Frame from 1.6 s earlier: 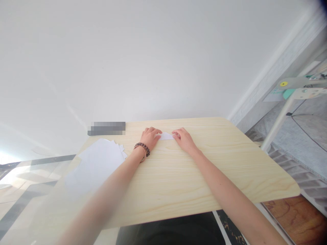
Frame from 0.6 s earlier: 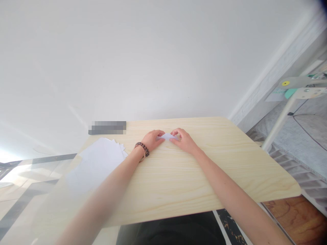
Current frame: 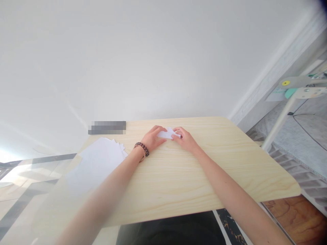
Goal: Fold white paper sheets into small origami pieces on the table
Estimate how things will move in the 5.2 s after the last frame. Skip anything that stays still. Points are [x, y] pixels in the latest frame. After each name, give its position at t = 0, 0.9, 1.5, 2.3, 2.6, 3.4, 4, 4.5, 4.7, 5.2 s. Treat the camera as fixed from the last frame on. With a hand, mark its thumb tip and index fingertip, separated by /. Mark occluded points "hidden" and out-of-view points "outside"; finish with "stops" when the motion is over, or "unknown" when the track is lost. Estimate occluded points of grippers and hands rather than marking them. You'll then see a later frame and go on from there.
left hand: [165, 139]/[166, 132] [165, 137]/[167, 137] [161, 136]/[162, 136] [165, 137]/[166, 137] [165, 137]/[166, 137] [162, 133]/[164, 134] [160, 131]/[161, 132] [161, 133]/[162, 133] [160, 132]/[162, 132] [158, 131]/[161, 130]
right hand: [173, 136]/[173, 132] [170, 137]/[168, 138] [174, 133]/[171, 135] [170, 137]/[168, 137] [170, 137]/[170, 137] [171, 137]/[173, 136] [172, 135]/[173, 136] [172, 135]/[174, 136] [173, 135]/[173, 136] [177, 133]/[175, 134]

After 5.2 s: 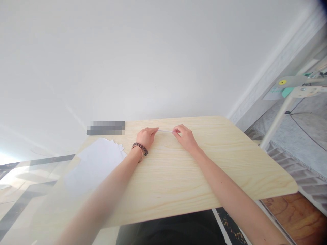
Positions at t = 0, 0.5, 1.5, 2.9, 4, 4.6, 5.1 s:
left hand: [157, 131]/[160, 130] [162, 137]/[161, 129] [161, 133]/[160, 131] [161, 135]/[163, 132] [159, 134]/[161, 129] [162, 135]/[162, 134] [163, 136]/[163, 135]

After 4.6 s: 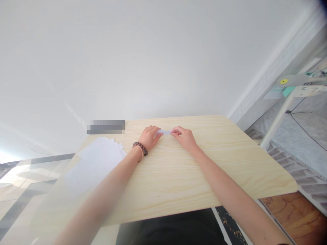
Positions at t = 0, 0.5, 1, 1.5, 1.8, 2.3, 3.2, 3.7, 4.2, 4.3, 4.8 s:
small folded white paper: [164, 132] [164, 134] [161, 136] [158, 142] [158, 142] [159, 144] [158, 144] [165, 132] stops
left hand: [162, 134]/[161, 133] [163, 135]/[163, 134] [164, 136]/[165, 135] [163, 135]/[163, 138] [164, 135]/[163, 139] [165, 137]/[164, 139] [165, 138]/[164, 140] [163, 134]/[162, 129] stops
right hand: [173, 133]/[171, 133] [171, 135]/[170, 130] [170, 136]/[169, 136] [169, 137]/[167, 138] [169, 138]/[167, 139] [169, 139]/[169, 144] [170, 141]/[169, 147] [174, 134]/[174, 138] [170, 135]/[171, 141] stops

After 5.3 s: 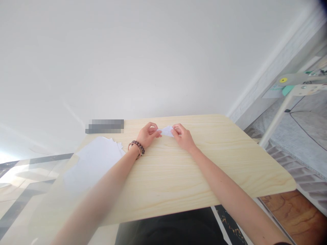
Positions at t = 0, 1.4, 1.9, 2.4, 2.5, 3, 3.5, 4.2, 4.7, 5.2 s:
small folded white paper: [167, 131] [167, 134] [167, 134] [168, 135] [168, 135] [165, 129] [166, 130] [164, 135] [162, 141] [162, 142]
left hand: [161, 132]/[157, 130] [162, 134]/[160, 132] [162, 133]/[161, 133] [164, 136]/[163, 137] [164, 137]/[164, 137] [161, 133]/[161, 136] [163, 134]/[161, 139] [165, 136]/[163, 140] stops
right hand: [173, 131]/[172, 130] [170, 134]/[169, 132] [171, 133]/[170, 131] [171, 134]/[169, 132] [171, 134]/[169, 131] [172, 130]/[170, 128] [173, 130]/[170, 133] [171, 132]/[169, 137] [169, 136]/[170, 144] [168, 137]/[171, 146]

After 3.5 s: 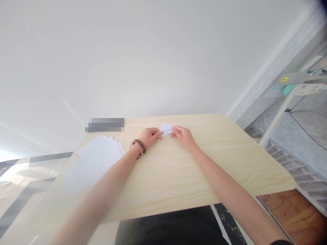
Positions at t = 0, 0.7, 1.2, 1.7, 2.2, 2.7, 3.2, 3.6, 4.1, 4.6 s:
small folded white paper: [167, 129] [164, 134] [162, 140] [162, 141] [165, 134] [166, 131] [163, 134] [163, 134] [167, 129] [164, 134]
right hand: [174, 128]/[170, 132] [171, 131]/[169, 136] [169, 134]/[171, 143] [168, 136]/[171, 145] [171, 131]/[171, 139] [173, 130]/[172, 137] [171, 132]/[171, 140] [171, 132]/[171, 140] [174, 129]/[174, 136] [170, 133]/[171, 140]

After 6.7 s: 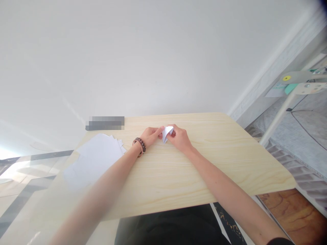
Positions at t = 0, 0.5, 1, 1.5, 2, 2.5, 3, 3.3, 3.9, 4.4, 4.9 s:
small folded white paper: [167, 133] [163, 136] [162, 136] [162, 137] [162, 137] [164, 132] [162, 136] [161, 135] [162, 133] [163, 133] [163, 137]
left hand: [163, 128]/[163, 138] [163, 127]/[162, 137] [161, 129]/[159, 136] [163, 130]/[163, 134] [163, 130]/[164, 131] [162, 129]/[163, 136] [162, 129]/[163, 132] [161, 128]/[163, 132] [165, 136]/[163, 136] [162, 129]/[162, 136] [166, 138]/[163, 141]
right hand: [167, 134]/[166, 130] [166, 136]/[166, 131] [170, 136]/[167, 133] [168, 133]/[171, 138] [169, 132]/[171, 138] [171, 129]/[174, 136] [168, 133]/[170, 138] [169, 132]/[169, 137] [169, 131]/[170, 136] [170, 130]/[171, 137] [168, 132]/[168, 136]

